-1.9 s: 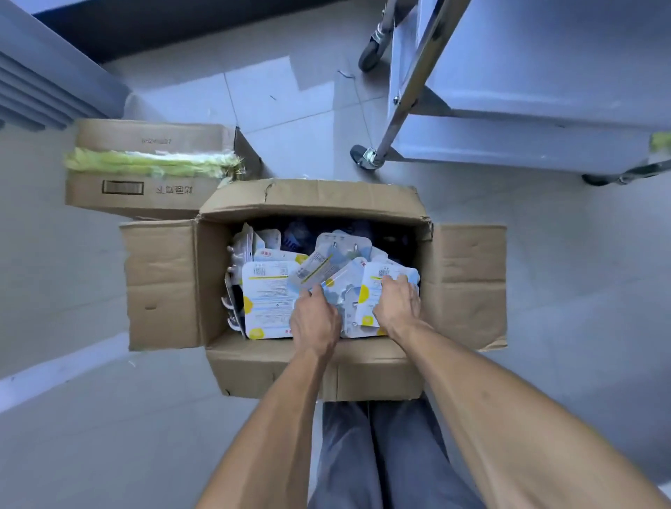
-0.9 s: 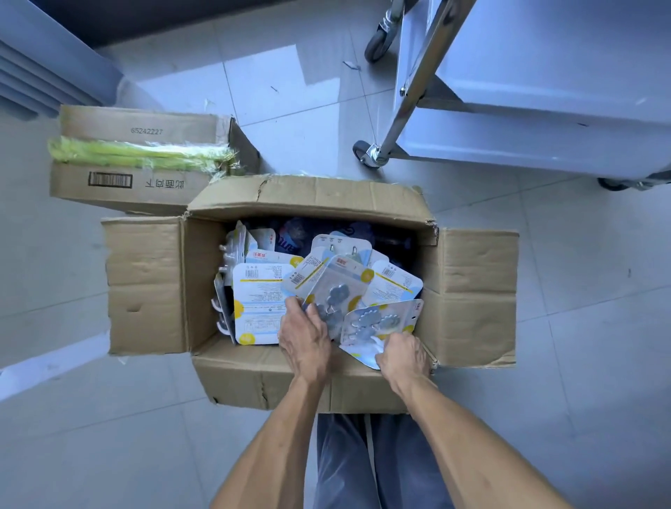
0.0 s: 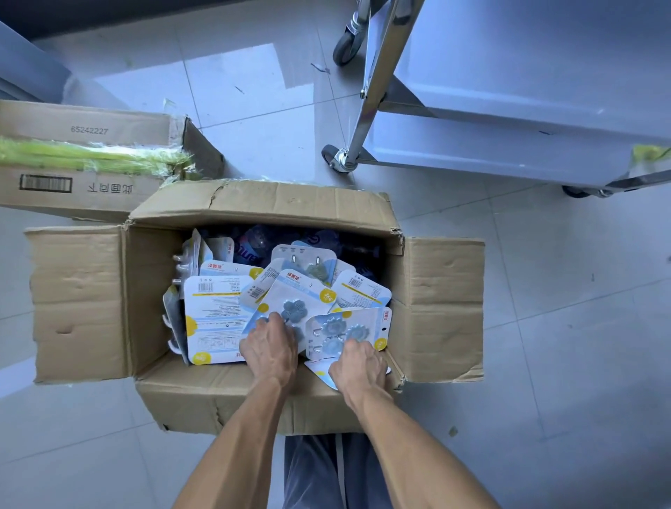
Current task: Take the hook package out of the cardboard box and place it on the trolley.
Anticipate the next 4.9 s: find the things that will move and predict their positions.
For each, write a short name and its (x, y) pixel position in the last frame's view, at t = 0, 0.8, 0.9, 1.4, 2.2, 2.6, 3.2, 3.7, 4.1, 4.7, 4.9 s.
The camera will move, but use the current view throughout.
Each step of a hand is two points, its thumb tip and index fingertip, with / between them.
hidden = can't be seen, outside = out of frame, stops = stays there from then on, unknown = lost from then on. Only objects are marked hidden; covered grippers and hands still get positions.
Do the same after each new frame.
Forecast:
blue flower hook package: (290, 313) (300, 307) (300, 308) (365, 272) hidden hidden hidden hidden hidden hidden hidden
small white hook package: (347, 333) (351, 338) (352, 343) (570, 436) hidden hidden hidden hidden hidden hidden hidden
green flower hook package: hidden hidden hidden hidden hidden hidden hidden hidden hidden (299, 316) (301, 343)
blue sunflower hook package: hidden hidden hidden (369, 377) (369, 377) (369, 377) (369, 377) (369, 377) (369, 377) (341, 335) (337, 346)
left hand: (283, 323)/(276, 329) (281, 323)/(284, 328) (278, 323)/(283, 327) (330, 292)/(326, 309) unknown
right hand: (348, 360)/(346, 356) (357, 356)/(353, 346) (357, 352)/(353, 342) (536, 351)/(505, 336) unknown

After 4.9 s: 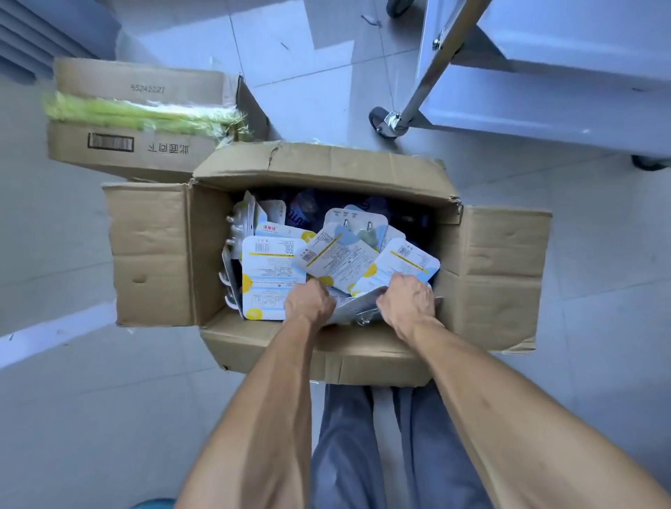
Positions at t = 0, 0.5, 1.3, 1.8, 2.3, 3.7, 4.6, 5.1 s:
green flower hook package: (349, 304) (350, 316) (340, 250) (318, 264) (325, 270) (325, 239) hidden hidden
blue sunflower hook package: (386, 310) (388, 319) (376, 329) (389, 259) (393, 284) (395, 252) hidden hidden
left hand: (319, 296)/(320, 297) (345, 310)/(341, 312) (311, 259)/(313, 268) (305, 272)/(300, 278) (321, 277)/(315, 288) (318, 248)/(313, 260) unknown
right hand: (391, 290)/(397, 285) (410, 317)/(412, 307) (352, 343)/(373, 329) (419, 272)/(419, 266) (389, 274)/(405, 272) (403, 261)/(415, 255) unknown

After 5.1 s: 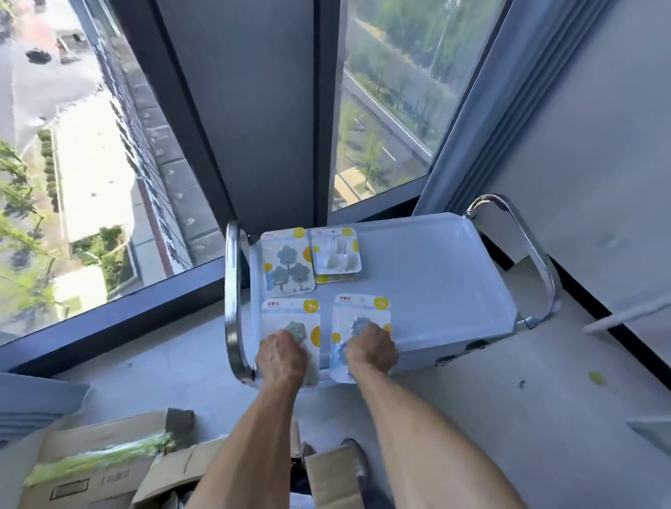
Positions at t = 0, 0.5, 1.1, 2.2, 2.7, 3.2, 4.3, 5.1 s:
green flower hook package: (290, 338) (296, 323) (299, 310) stops
blue sunflower hook package: (361, 336) (349, 319) (355, 317) stops
green hexagon hook package: hidden hidden hidden outside outside outside outside (291, 371)
small white round hook package: hidden hidden hidden outside outside outside outside (359, 385)
left hand: (288, 352)/(288, 350) (297, 327)/(294, 326) (278, 369)/(278, 368) outside/(244, 502) outside outside outside (279, 397)/(284, 393)
right hand: (360, 339)/(362, 332) (347, 318)/(349, 313) (331, 370)/(338, 363) outside outside outside outside (362, 378)/(361, 373)

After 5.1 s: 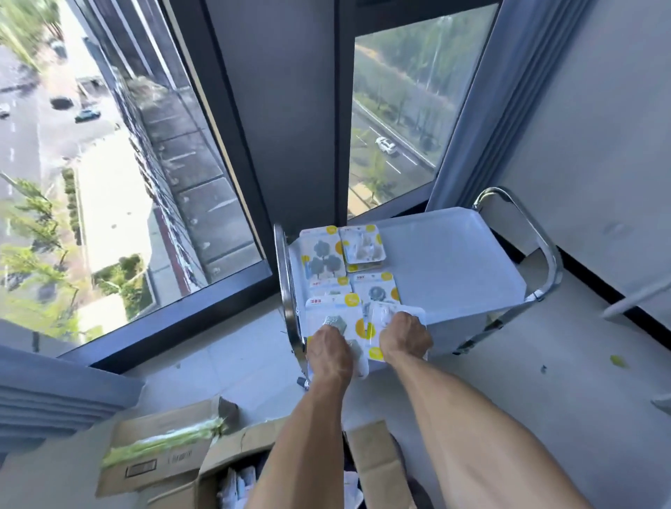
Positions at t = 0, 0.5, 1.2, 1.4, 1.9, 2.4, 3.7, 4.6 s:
green hexagon hook package: (337, 333) (336, 310) (335, 302) (341, 305) (341, 305) (341, 305) hidden hidden
small white round hook package: (396, 331) (384, 288) (380, 283) (380, 285) (372, 296) hidden hidden hidden
green hexagon hook package: (287, 471) (287, 471) (287, 471) (287, 471) (287, 471) (289, 485) outside outside
blue sunflower hook package: hidden hidden hidden hidden (324, 492) (309, 481) outside outside
left hand: (333, 345)/(336, 344) (345, 304)/(343, 304) (334, 296)/(331, 296) (332, 309)/(330, 309) (275, 441)/(275, 440) (281, 500)/(280, 494) outside outside
right hand: (397, 327)/(396, 325) (383, 289)/(382, 287) (379, 293)/(384, 286) (375, 303)/(379, 296) (332, 423)/(334, 419) (316, 483)/(318, 477) outside outside

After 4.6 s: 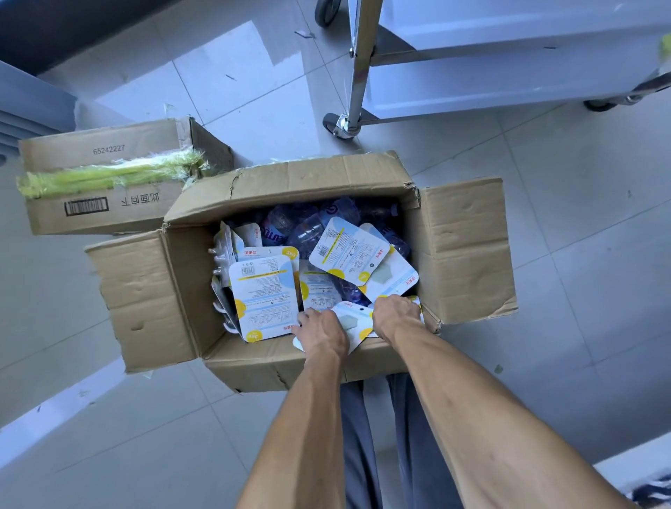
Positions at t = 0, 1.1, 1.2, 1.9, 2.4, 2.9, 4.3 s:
green hexagon hook package: (341, 327) (342, 336) (334, 320) (308, 286) (318, 306) (308, 311) (326, 266)
blue sunflower hook package: (394, 315) (396, 322) (395, 322) (353, 330) (364, 339) (386, 293) (374, 251)
left hand: (325, 335)/(323, 324) (329, 324)/(325, 320) (315, 321)/(312, 316) (298, 304)/(295, 309) (319, 323)/(316, 323) (304, 319)/(304, 322) (324, 277)/(323, 280)
right hand: (388, 318)/(383, 308) (384, 322)/(380, 312) (381, 322)/(376, 311) (375, 280)/(377, 283) (387, 297)/(382, 296) (416, 310)/(415, 317) (383, 284)/(384, 273)

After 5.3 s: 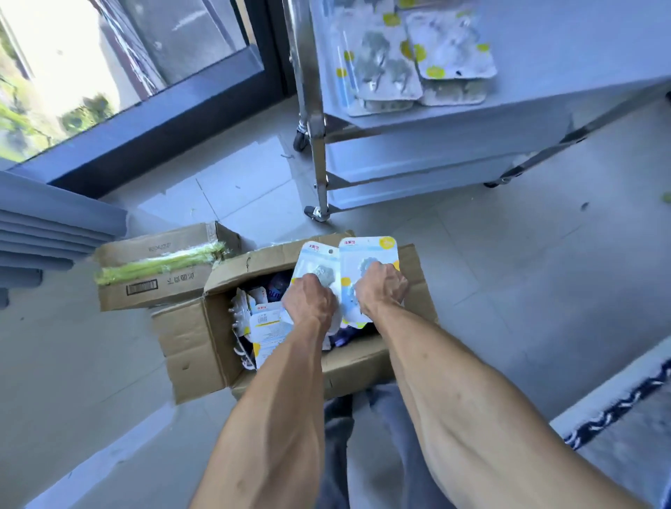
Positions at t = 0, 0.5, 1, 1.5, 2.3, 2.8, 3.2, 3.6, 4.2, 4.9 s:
green hexagon hook package: (316, 283) (514, 93) outside (538, 14) (540, 24) hidden hidden hidden hidden hidden
blue sunflower hook package: (370, 278) (602, 105) outside outside (619, 12) hidden hidden hidden hidden hidden
white and yellow hook package: (273, 336) (273, 336) (273, 336) (273, 336) (273, 336) (273, 336) (269, 338) (271, 337) (306, 363) (312, 368)
small white and yellow hook package: (330, 295) (330, 295) (330, 295) (330, 295) (330, 295) (330, 295) (326, 299) (318, 313) (325, 325) (363, 347)
left hand: (317, 294)/(318, 296) (482, 123)/(492, 130) (547, 14)/(534, 22) (523, 41)/(517, 42) (400, 196)/(393, 196) (300, 332)/(298, 334) (289, 312)/(282, 304) (293, 309)/(288, 310) (296, 352)/(288, 343) (305, 354)/(306, 353)
right hand: (372, 284)/(367, 278) (559, 133)/(552, 122) (619, 27)/(607, 23) (580, 43)/(573, 37) (458, 200)/(456, 200) (351, 298)/(352, 293) (343, 300)/(345, 287) (332, 325)/(330, 324) (338, 337)/(334, 330) (356, 339)/(355, 335)

